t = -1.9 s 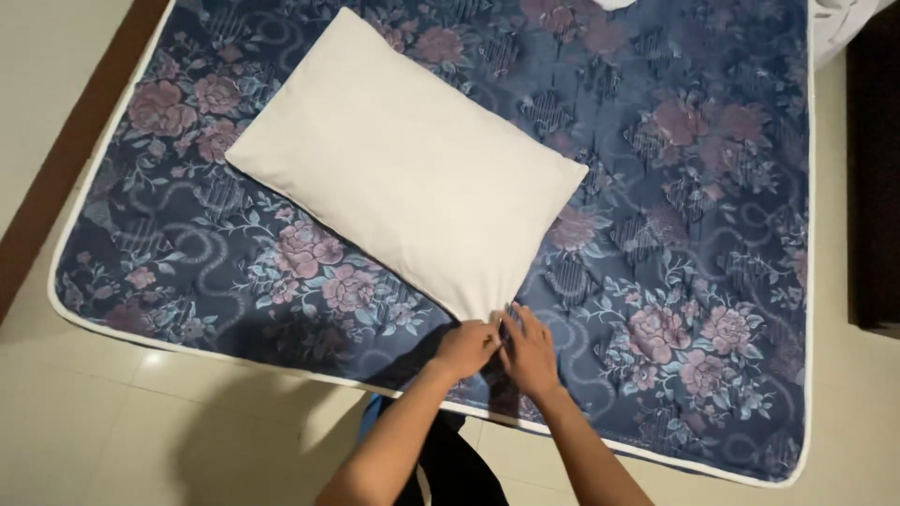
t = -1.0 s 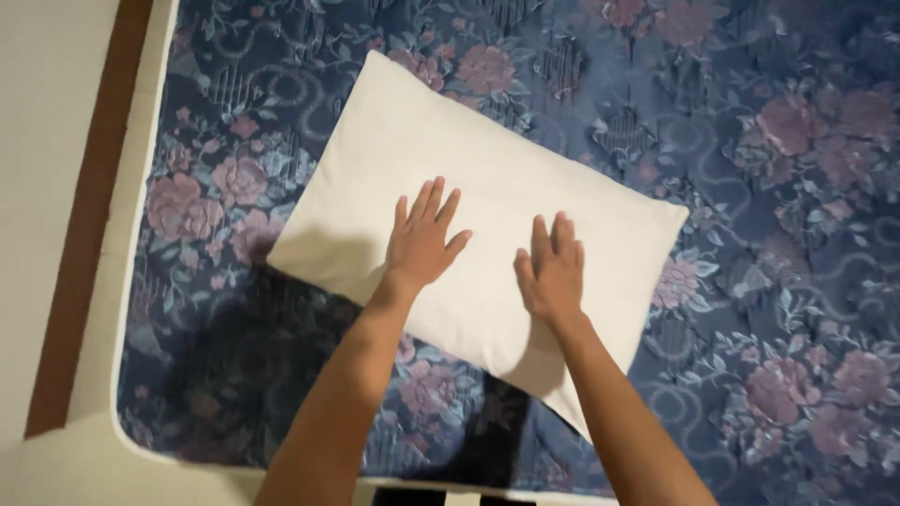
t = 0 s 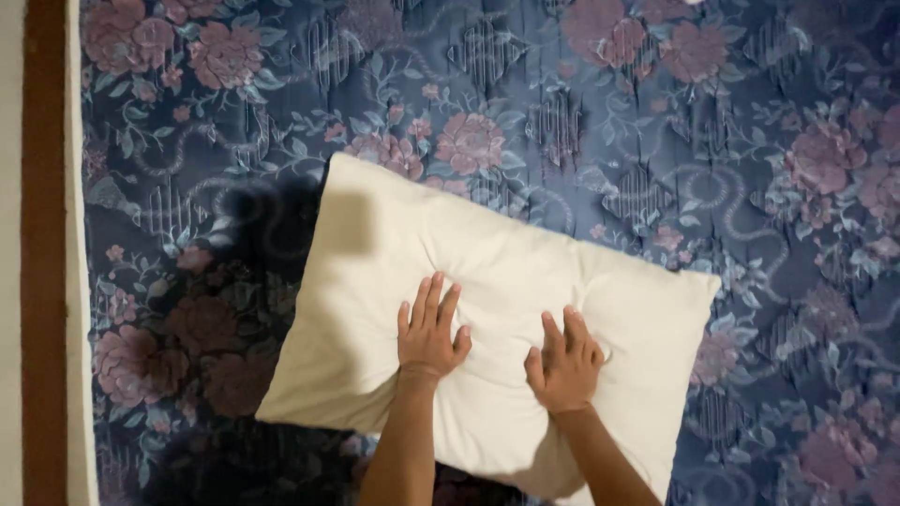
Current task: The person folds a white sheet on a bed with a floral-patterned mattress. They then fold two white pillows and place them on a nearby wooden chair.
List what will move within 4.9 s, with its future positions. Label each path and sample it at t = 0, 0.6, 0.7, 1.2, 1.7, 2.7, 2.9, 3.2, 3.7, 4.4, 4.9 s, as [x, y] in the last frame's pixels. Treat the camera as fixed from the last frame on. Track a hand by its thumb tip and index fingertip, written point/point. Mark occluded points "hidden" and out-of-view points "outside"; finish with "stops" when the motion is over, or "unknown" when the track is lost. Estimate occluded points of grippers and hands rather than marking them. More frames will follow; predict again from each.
white pillow: [489, 344] [496, 339] [494, 337] [491, 340] [487, 359] outside outside outside outside outside outside
left hand: [464, 325]/[455, 283] [462, 322]/[453, 280] [461, 321]/[452, 280] [461, 324]/[454, 283] [456, 335]/[446, 295] outside outside outside outside outside outside
right hand: [536, 349]/[551, 313] [540, 258]/[549, 223] [539, 250]/[545, 216] [538, 233]/[544, 232] [543, 271]/[541, 270] outside outside outside outside outside outside

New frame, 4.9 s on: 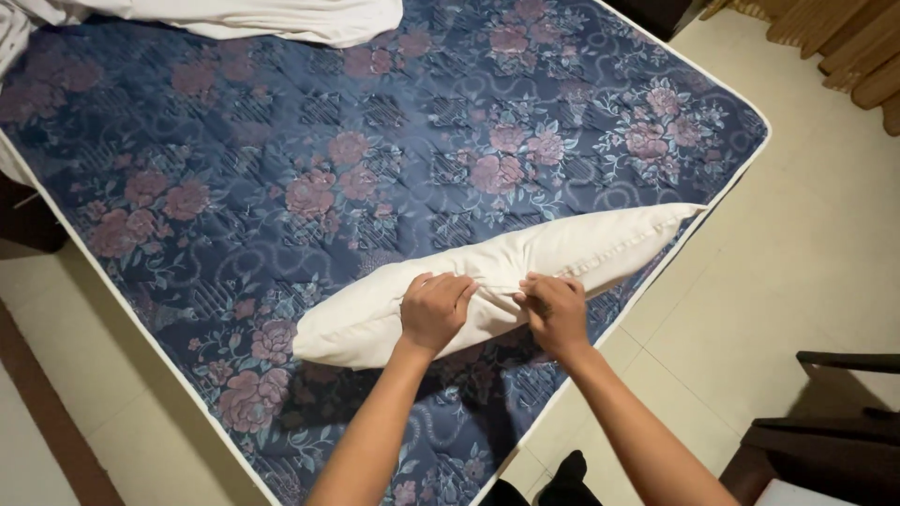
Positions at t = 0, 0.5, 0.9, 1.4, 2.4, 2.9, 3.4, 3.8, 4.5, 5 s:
white pillow: [495, 288] [491, 296] [482, 298] [484, 299] [483, 280] [491, 279] [489, 286] [493, 288] [501, 299] [518, 312]
left hand: [474, 286]/[468, 285] [459, 308]/[445, 292] [413, 325]/[403, 304] [412, 301]/[401, 292] [495, 294]/[464, 241] [478, 326]/[464, 266] [476, 314]/[468, 248] [476, 317]/[473, 258] [479, 326]/[488, 271] [494, 298]/[514, 262]
right hand: [519, 297]/[525, 294] [527, 288]/[531, 277] [523, 288]/[526, 279] [530, 274]/[525, 265] [498, 283]/[506, 244] [497, 297]/[501, 247] [502, 321]/[492, 246] [503, 313]/[498, 256] [531, 308]/[513, 266] [553, 306]/[531, 262]

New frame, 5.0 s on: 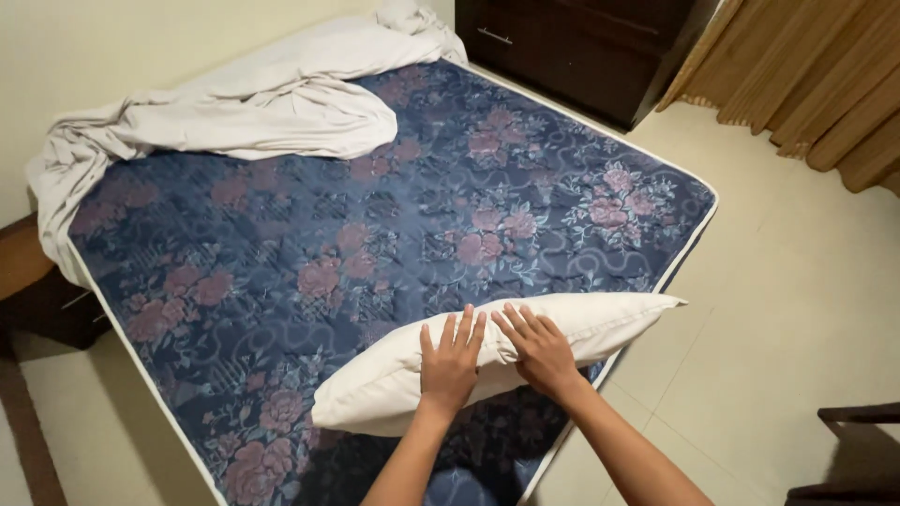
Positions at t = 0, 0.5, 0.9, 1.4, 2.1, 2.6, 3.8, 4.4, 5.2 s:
white pillow: [489, 358] [601, 352] [840, 333] outside outside outside outside outside outside
left hand: [467, 348]/[480, 314] [573, 334]/[598, 302] [823, 306]/[876, 286] outside outside outside outside outside outside
right hand: [521, 353]/[495, 314] [617, 343]/[610, 305] [876, 337]/[875, 287] outside outside outside outside outside outside

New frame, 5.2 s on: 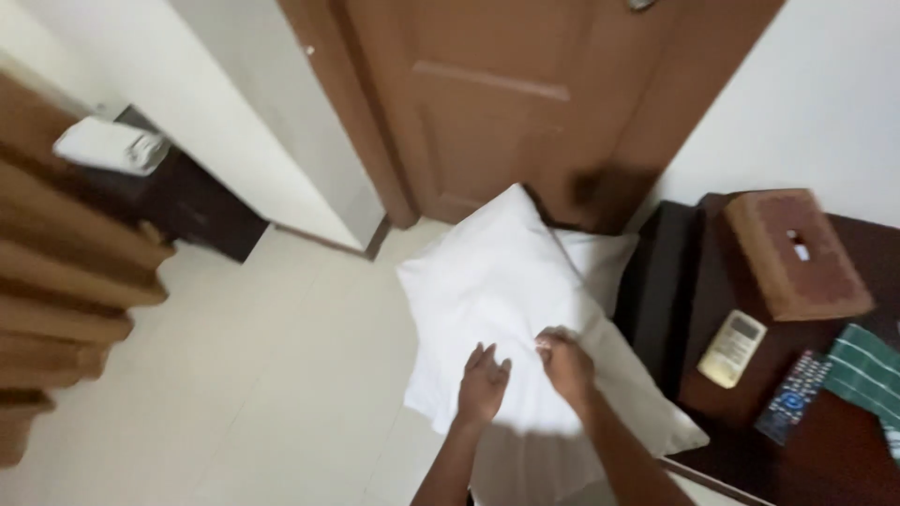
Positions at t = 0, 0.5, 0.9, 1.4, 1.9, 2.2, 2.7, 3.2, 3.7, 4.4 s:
white pillow: [527, 351] [519, 359] [514, 338] [522, 344] [529, 349] [535, 346] [543, 314] [538, 315] [537, 317] [559, 306]
left hand: [510, 366]/[493, 351] [515, 367]/[477, 354] [562, 345]/[501, 351] [564, 348]/[511, 361] [550, 357]/[541, 357] [541, 353]/[531, 353] [545, 321]/[538, 314] [569, 353]/[552, 344] [580, 364]/[548, 353] [542, 357]/[528, 341]
right hand: [540, 349]/[537, 342] [522, 355]/[509, 333] [532, 329]/[514, 327] [532, 329]/[515, 326] [558, 337]/[541, 329] [546, 330]/[544, 328] [568, 293]/[563, 293] [574, 319]/[567, 316] [582, 324]/[563, 305] [579, 291]/[578, 293]

